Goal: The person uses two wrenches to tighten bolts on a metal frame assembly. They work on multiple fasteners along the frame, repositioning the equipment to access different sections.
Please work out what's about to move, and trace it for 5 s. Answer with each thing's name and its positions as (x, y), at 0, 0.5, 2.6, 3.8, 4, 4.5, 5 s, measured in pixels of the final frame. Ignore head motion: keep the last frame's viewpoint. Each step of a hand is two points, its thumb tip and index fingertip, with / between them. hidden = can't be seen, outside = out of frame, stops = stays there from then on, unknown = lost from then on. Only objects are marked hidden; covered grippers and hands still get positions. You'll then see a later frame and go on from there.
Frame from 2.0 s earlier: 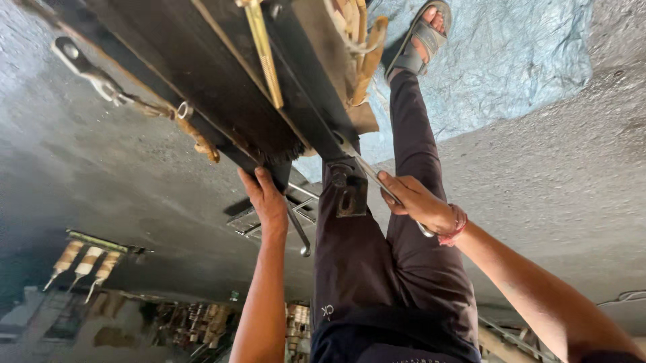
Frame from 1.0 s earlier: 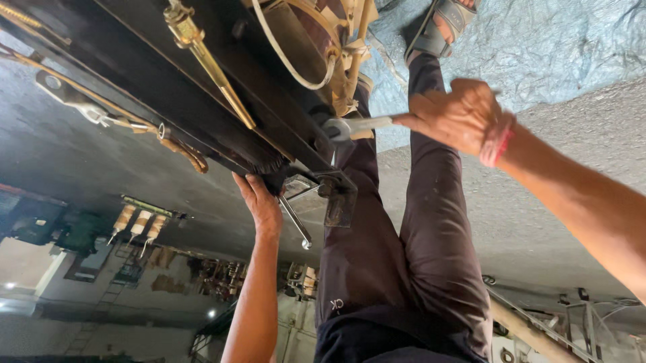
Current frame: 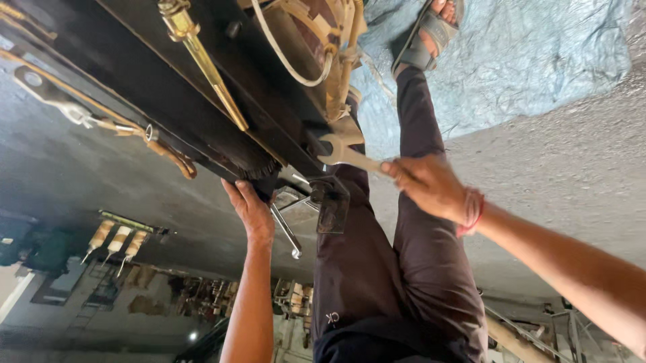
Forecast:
silver open-end wrench: (376, 166) (369, 134) (234, 153) stops
offset ring spanner: (286, 229) (286, 228) hidden (241, 139) stops
right hand: (384, 163)/(395, 178) (390, 131)/(376, 127) (388, 100)/(387, 95) (420, 98)/(411, 90) (412, 92)/(408, 92) (388, 102)/(406, 83) (370, 109)/(386, 95)

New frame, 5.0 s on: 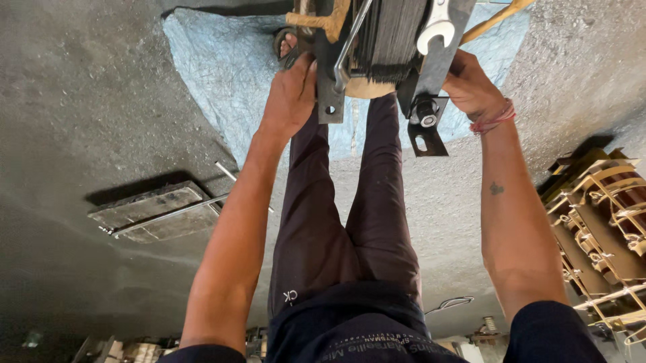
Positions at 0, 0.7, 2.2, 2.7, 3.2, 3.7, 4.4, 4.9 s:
left hand: (315, 66)/(319, 63) (315, 75)/(313, 66) (307, 66)/(306, 63) (273, 49)/(268, 67) (274, 61)/(276, 71) (273, 61)/(276, 63) stops
right hand: (428, 71)/(425, 69) (426, 74)/(425, 71) (443, 102)/(447, 90) (381, 109)/(383, 100) (375, 85)/(380, 72) (385, 79)/(376, 90) (375, 83)/(375, 78) (376, 79)/(375, 91)

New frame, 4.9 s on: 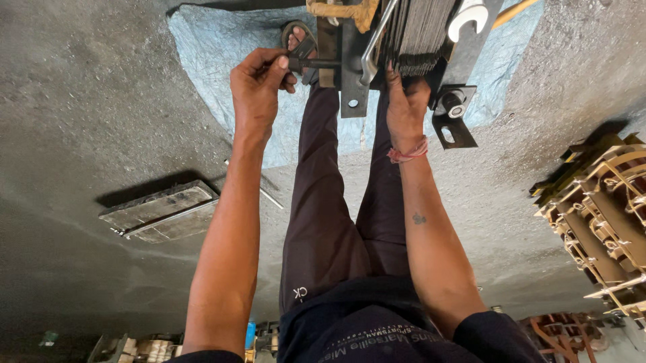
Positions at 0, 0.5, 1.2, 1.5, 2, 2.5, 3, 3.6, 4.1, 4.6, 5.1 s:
left hand: (285, 58)/(289, 58) (285, 50)/(286, 65) (285, 58)/(287, 69) (287, 65)/(289, 60) (287, 64)/(291, 65) (290, 68)/(289, 55) (286, 61)/(287, 51) (282, 142)/(276, 135) (268, 166)/(266, 157) (203, 175)/(204, 164) outside
right hand: (391, 70)/(388, 82) (393, 72)/(389, 68) (391, 68)/(387, 74) (394, 71)/(386, 76) (402, 73)/(396, 68) (396, 63)/(391, 79) (374, 109)/(382, 111) (407, 157)/(410, 159) (454, 145)/(457, 135) (397, 84)/(455, 23) (275, 107)/(317, 69)

